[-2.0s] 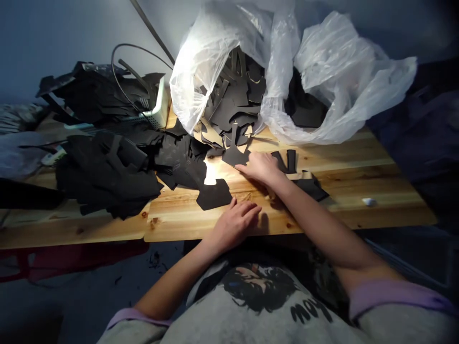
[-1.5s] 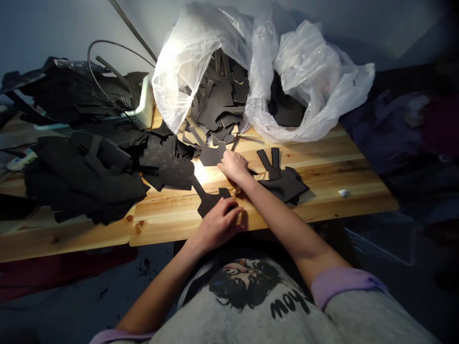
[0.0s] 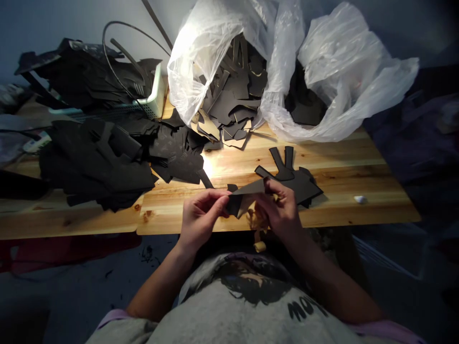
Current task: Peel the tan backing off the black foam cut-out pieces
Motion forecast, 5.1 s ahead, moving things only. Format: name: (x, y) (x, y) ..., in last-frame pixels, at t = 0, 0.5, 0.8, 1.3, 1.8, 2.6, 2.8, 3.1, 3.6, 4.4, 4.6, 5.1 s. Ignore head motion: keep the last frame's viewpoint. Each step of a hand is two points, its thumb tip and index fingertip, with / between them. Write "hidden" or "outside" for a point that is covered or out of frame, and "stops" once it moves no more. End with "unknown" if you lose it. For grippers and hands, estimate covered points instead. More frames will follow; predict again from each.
black foam cut-out piece: (244, 194) (182, 161) (194, 170) (198, 178) (213, 186) (238, 210) stops
bunch of tan backing paper: (257, 220) (303, 174) (306, 175) (313, 171) (294, 193) (266, 226) (264, 225) (263, 225) (261, 224) stops
left hand: (231, 198)/(232, 200) (179, 175)/(174, 179) (186, 183)/(182, 184) (188, 187)/(184, 185) (200, 207)/(197, 201) (227, 227)/(226, 218) stops
right hand: (252, 193)/(255, 203) (309, 156)/(315, 156) (318, 134)/(323, 139) (325, 129)/(316, 152) (234, 212)/(228, 192) (249, 222)/(250, 215) (249, 222)/(248, 214) (249, 222)/(247, 213) (249, 220)/(245, 211) stops

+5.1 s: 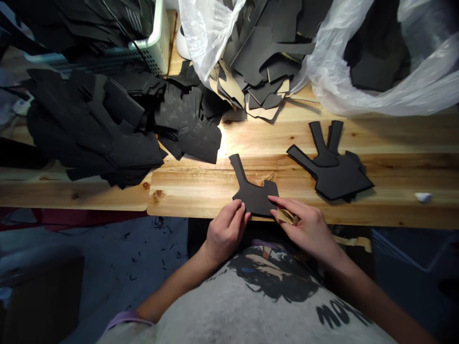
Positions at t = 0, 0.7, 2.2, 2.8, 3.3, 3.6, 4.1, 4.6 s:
black foam cut-out piece: (255, 197) (252, 195) (245, 209) (279, 193) (313, 176) (327, 176) stops
bunch of tan backing paper: (287, 217) (280, 218) (330, 262) (312, 261) (299, 195) (291, 156) (279, 102) (317, 203)
black patterned fabric piece: hidden hidden hidden hidden (198, 137) (239, 169) (269, 214) (269, 214)
black foam cut-out piece: hidden hidden hidden hidden hidden hidden (255, 84) (291, 157)
left hand: (247, 215)/(248, 207) (248, 217)/(248, 199) (220, 171)/(226, 160) (233, 158)/(239, 157) (203, 151)/(200, 149) (234, 179)/(236, 183) (247, 183)/(253, 167) (283, 192)/(291, 176)
right hand: (275, 212)/(268, 199) (271, 210)/(265, 191) (262, 226)/(247, 209) (306, 205)/(297, 214) (312, 176)/(311, 158) (247, 107)/(255, 106) (265, 99)/(265, 106) (298, 173)/(301, 192)

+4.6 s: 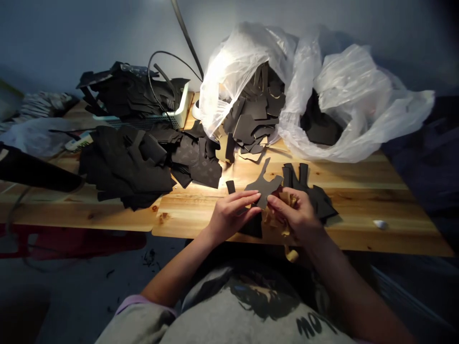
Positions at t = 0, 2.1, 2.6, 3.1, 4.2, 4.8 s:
black foam cut-out piece: (263, 186) (272, 199) (242, 207) (236, 203) stops
left hand: (259, 210)/(264, 199) (265, 265)/(249, 226) (233, 217)/(231, 215) (230, 211)/(232, 211) stops
right hand: (266, 197)/(273, 211) (280, 216)/(297, 221) (263, 223)/(270, 220) (258, 218)/(261, 215) (257, 215)/(254, 213) (257, 217)/(253, 215)

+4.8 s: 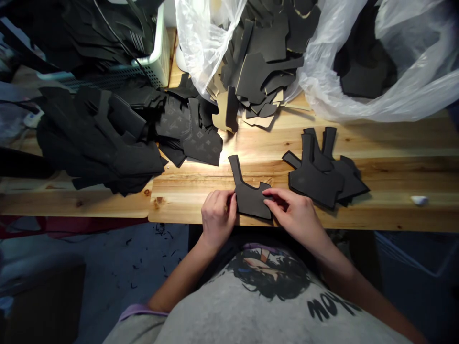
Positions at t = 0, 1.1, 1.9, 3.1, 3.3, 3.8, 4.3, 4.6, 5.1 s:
black foam cut-out piece: (252, 199) (251, 199) (255, 202) (335, 177) stops
black foam cut-out piece: hidden hidden hidden hidden hidden (317, 65) (273, 149) (274, 152) (276, 198)
left hand: (233, 195)/(236, 196) (238, 205)/(227, 194) (240, 212)/(237, 202) (258, 217)/(260, 213) (260, 223)/(257, 219) (228, 173)/(229, 158) (250, 179)/(272, 164) (262, 193)/(281, 181) (272, 203)/(267, 205)
right hand: (267, 200)/(262, 196) (269, 206)/(265, 196) (229, 175)/(226, 155) (279, 143)/(280, 147) (225, 126)/(237, 124) (327, 80)/(317, 103) (284, 178)/(282, 176) (275, 181)/(273, 193) (279, 198)/(282, 213)

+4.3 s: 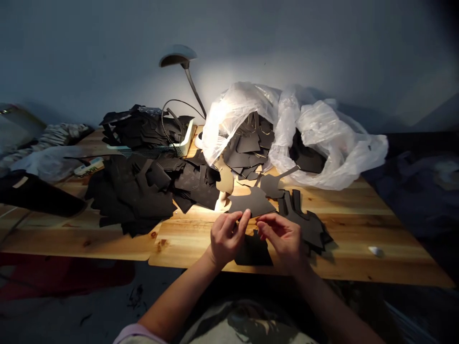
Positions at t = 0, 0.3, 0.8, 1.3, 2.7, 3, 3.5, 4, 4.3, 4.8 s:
black foam cut-out piece: (252, 203) (253, 205) (255, 234) (221, 214) (252, 243) (251, 244) (250, 245) stops
bunch of tan backing paper: hidden hidden hidden hidden (281, 262) (281, 263) (272, 249) (265, 235) (243, 218) (242, 219)
left hand: (240, 221)/(251, 211) (248, 232)/(257, 222) (251, 235)/(250, 240) (210, 224)/(208, 228) (244, 262)/(243, 250) (245, 262)/(243, 251) (247, 263)/(247, 251) (253, 273)/(247, 253) (249, 271)/(247, 254) (255, 273)/(248, 252)
right hand: (259, 221)/(260, 221) (255, 223)/(255, 233) (256, 233)/(261, 247) unknown

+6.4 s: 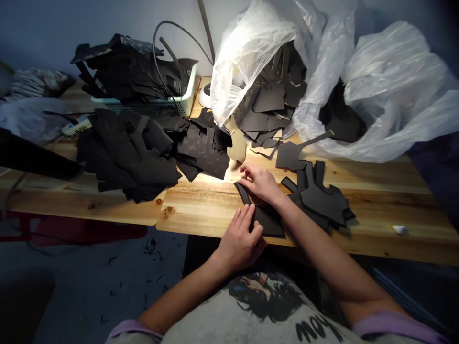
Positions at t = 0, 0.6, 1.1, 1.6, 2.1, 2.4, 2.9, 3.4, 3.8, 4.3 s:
black foam cut-out piece: (268, 219) (284, 239) (408, 231) stops
bunch of tan backing paper: hidden hidden hidden (318, 201) (298, 224) (329, 225) (386, 226) (451, 228) (328, 248) (307, 246)
black patterned fabric piece: hidden (215, 160) (276, 221) (303, 241) (303, 241) (303, 241) (303, 241) (303, 241) (303, 241) hidden
black foam cut-out piece: (290, 156) (290, 156) (287, 155) (278, 177) (286, 172) (288, 207) (276, 217) (229, 178) (268, 215) (266, 216)
left hand: (263, 240)/(260, 227) (207, 170)/(217, 164) (265, 237)/(269, 226) (258, 182)/(267, 172) (275, 200)/(294, 187) (290, 223)/(295, 208) (286, 220)/(270, 229) (226, 194)/(219, 201) (251, 234)/(256, 227) (250, 233)/(258, 223)
right hand: (241, 179)/(239, 175) (291, 252)/(264, 233) (299, 160)/(305, 152) (291, 174)/(287, 163) (286, 197)/(281, 209) (290, 212)/(284, 223) (296, 218)/(299, 235) outside (305, 235)/(312, 239) (292, 231)/(284, 226)

